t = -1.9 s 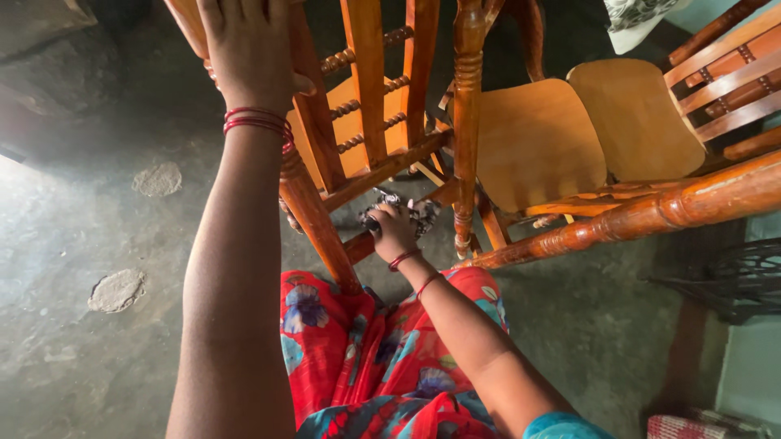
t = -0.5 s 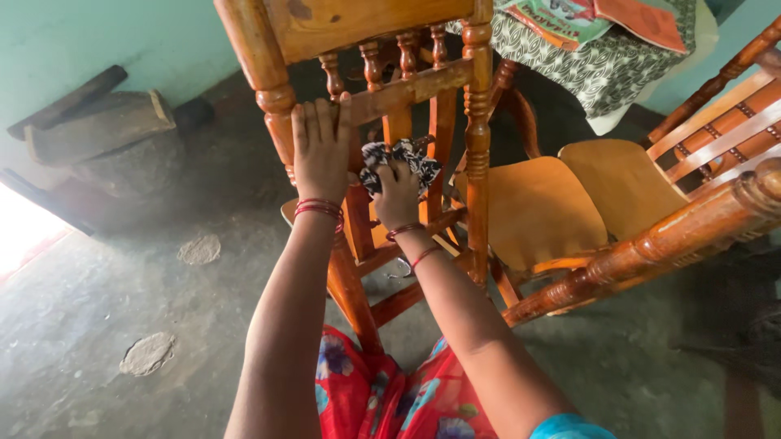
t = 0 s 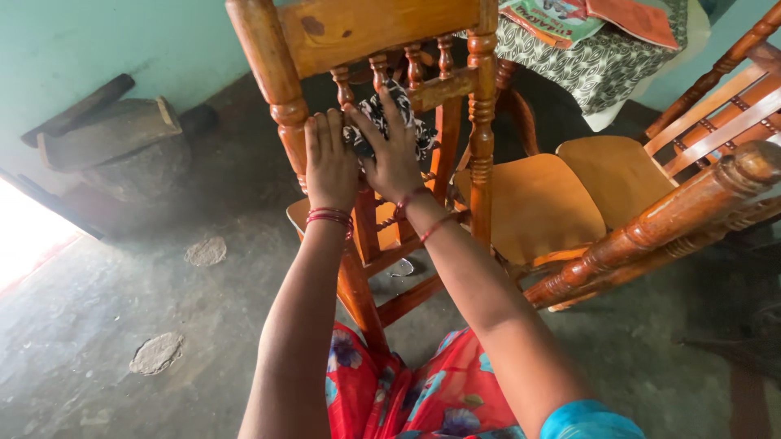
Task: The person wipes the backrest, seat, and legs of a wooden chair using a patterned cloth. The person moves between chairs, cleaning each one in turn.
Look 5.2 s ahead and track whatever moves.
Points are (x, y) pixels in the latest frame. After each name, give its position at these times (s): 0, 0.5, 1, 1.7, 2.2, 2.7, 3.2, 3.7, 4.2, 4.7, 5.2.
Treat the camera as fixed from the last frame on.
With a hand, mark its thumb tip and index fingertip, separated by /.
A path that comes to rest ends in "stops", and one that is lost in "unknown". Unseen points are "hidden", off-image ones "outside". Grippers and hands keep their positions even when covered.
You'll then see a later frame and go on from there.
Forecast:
black and pink patterned cloth: (393, 128) (376, 76) (439, 17) (440, 20) (503, 16) (567, 90) (582, 112) (604, 77) (615, 79) (606, 115) (443, 227)
carved wooden chair: (390, 189) (398, 190) (416, 191) (420, 200) (444, 209) (467, 257) (475, 270) (480, 269) (477, 258) (468, 267) (459, 278)
left hand: (353, 150)/(340, 103) (367, 190)/(349, 124) (399, 176)/(373, 126) (355, 66)/(322, 58) (393, 116)/(355, 100) (436, 182)/(391, 159) (453, 216)/(409, 189) (457, 230)/(413, 197) (454, 227)/(410, 197) (452, 227)/(410, 197) (445, 229)/(404, 205)
right hand: (373, 152)/(361, 109) (360, 111)/(357, 63) (408, 16)/outside (357, 95)/(354, 40) (459, 34)/outside (574, 65)/(577, 44) (575, 105)/(598, 84) (582, 52)/(614, 27) (617, 54)/(647, 37) (603, 92)/(613, 61) (384, 210)/(390, 189)

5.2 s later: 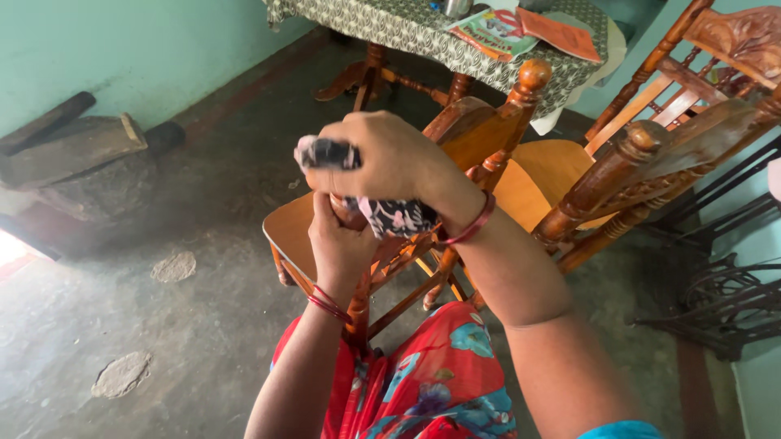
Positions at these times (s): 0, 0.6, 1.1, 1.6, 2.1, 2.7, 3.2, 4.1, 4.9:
black and pink patterned cloth: (372, 195) (422, 135) (476, 126) (455, 152) (468, 172) (408, 143) (436, 107) (541, 119) (551, 111)
carved wooden chair: (397, 250) (389, 238) (385, 245) (396, 244) (395, 247) (349, 221) (347, 220) (410, 221) (414, 213)
left hand: (382, 205)/(345, 185) (374, 202)/(334, 177) (373, 200)/(331, 176) (373, 204)/(329, 176) (372, 206)/(330, 180) (386, 220)/(342, 190) (438, 191)/(379, 153) (341, 326)/(328, 284) (339, 305)/(338, 282)
right hand: (317, 178)/(324, 163) (404, 134)/(433, 115) (446, 152)/(492, 117) (436, 179)/(465, 147) (473, 158)/(487, 150) (415, 123)/(415, 108) (428, 99)/(415, 87) (539, 118)/(556, 100) (554, 113)/(565, 96)

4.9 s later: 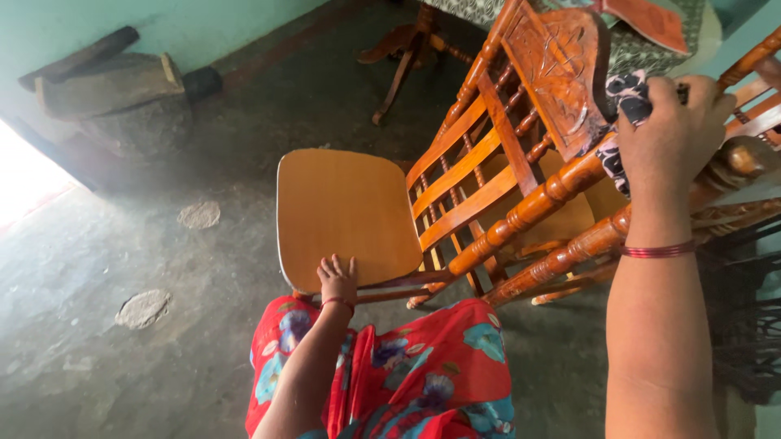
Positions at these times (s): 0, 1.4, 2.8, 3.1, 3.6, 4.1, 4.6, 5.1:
black and pink patterned cloth: (627, 116) (640, 98) (456, 192) (431, 233) (466, 112) (415, 219) (394, 262) (392, 249)
carved wooden chair: (445, 201) (442, 219) (431, 199) (434, 201) (424, 213) (435, 195) (424, 205) (425, 205)
left hand: (350, 280)/(351, 257) (405, 348)/(395, 318) (372, 278)/(358, 252) (371, 279)/(358, 253) (371, 281)/(358, 255) (372, 280)/(359, 254) (373, 277)/(358, 251) (382, 284)/(359, 241)
right hand: (630, 119)/(650, 101) (641, 105)/(668, 69) (436, 204)/(428, 189) (410, 245)/(405, 239) (442, 129)/(447, 112) (398, 229)/(398, 222) (391, 259)/(395, 244) (402, 252)/(408, 234)

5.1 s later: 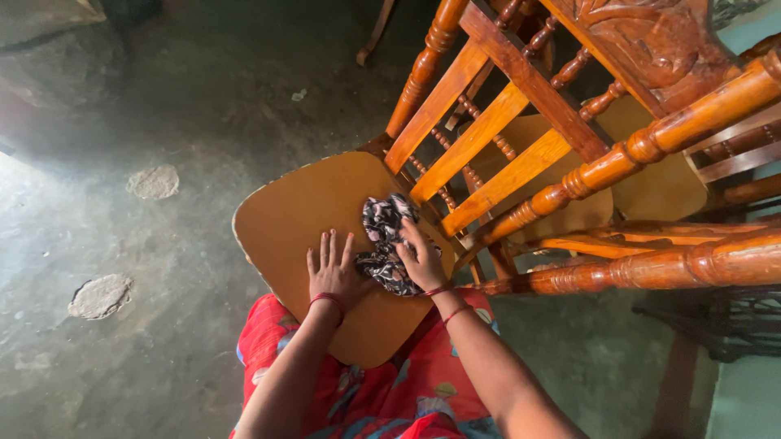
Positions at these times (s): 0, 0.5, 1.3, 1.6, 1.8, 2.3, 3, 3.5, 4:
black and pink patterned cloth: (388, 241) (405, 222) (389, 250) (360, 252) (294, 235) (424, 325) (329, 252) (416, 216) (396, 235)
left hand: (379, 282)/(350, 233) (405, 241)/(412, 216) (414, 285)/(388, 256) (369, 270)/(349, 249) (300, 259)/(281, 236) (409, 348)/(414, 307) (322, 271)/(310, 236) (417, 232)/(409, 209) (379, 243)/(386, 225)
right hand: (401, 245)/(407, 223) (428, 246)/(435, 231) (418, 247)/(424, 237) (419, 251)/(426, 242) (419, 254)/(427, 243) (420, 254)/(427, 243) (421, 255)/(429, 244) (419, 261)/(429, 247) (416, 263)/(428, 248)

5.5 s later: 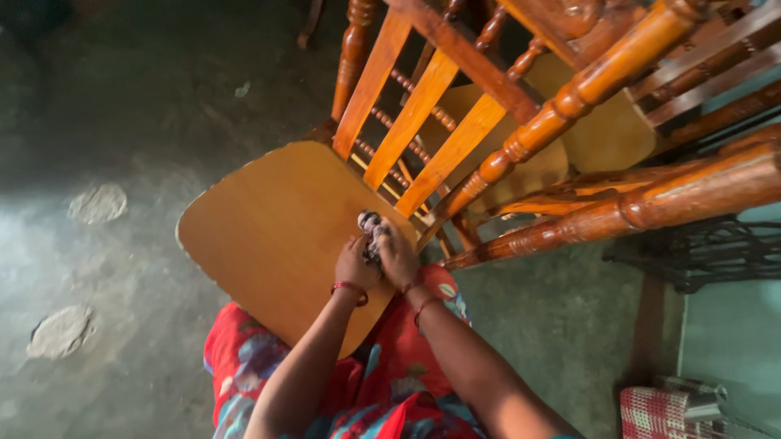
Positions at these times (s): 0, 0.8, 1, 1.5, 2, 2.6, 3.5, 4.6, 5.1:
black and pink patterned cloth: (371, 234) (504, 59) outside outside outside outside outside (534, 82) outside
carved wooden chair: (378, 177) (395, 169) (395, 170) (397, 168) (390, 166) (395, 162) stops
left hand: (370, 258)/(365, 234) (330, 235)/(306, 209) (328, 232)/(305, 207) stops
right hand: (380, 235)/(385, 220) (475, 79)/(522, 43) outside outside (575, 14)/outside outside outside (505, 106)/(494, 81) outside

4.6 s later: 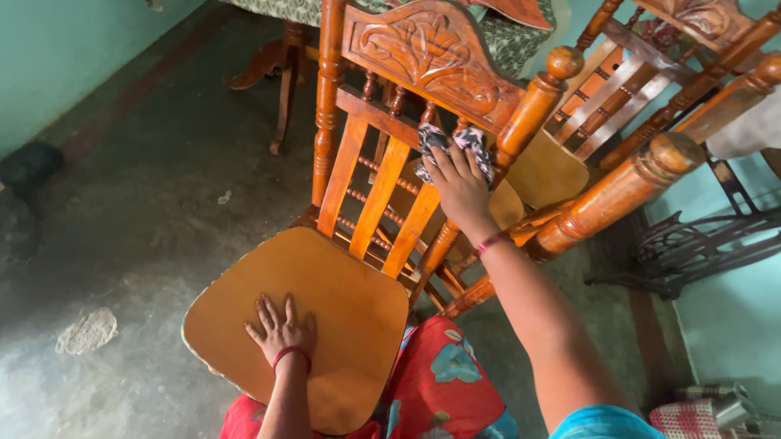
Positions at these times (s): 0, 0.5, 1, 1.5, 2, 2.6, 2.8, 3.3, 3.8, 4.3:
black and pink patterned cloth: (458, 152) (540, 42) (554, 66) (510, 153) (464, 205) (446, 14) (417, 10) (364, 23) (367, 79) (419, 131)
right hand: (440, 175)/(425, 158) (516, 71)/(537, 44) (571, 40)/(556, 58) (479, 164)/(514, 143) (460, 216)/(483, 185) (429, 33)/outside outside (327, 4)/outside (340, 92)/(323, 60) (390, 153)/(383, 134)

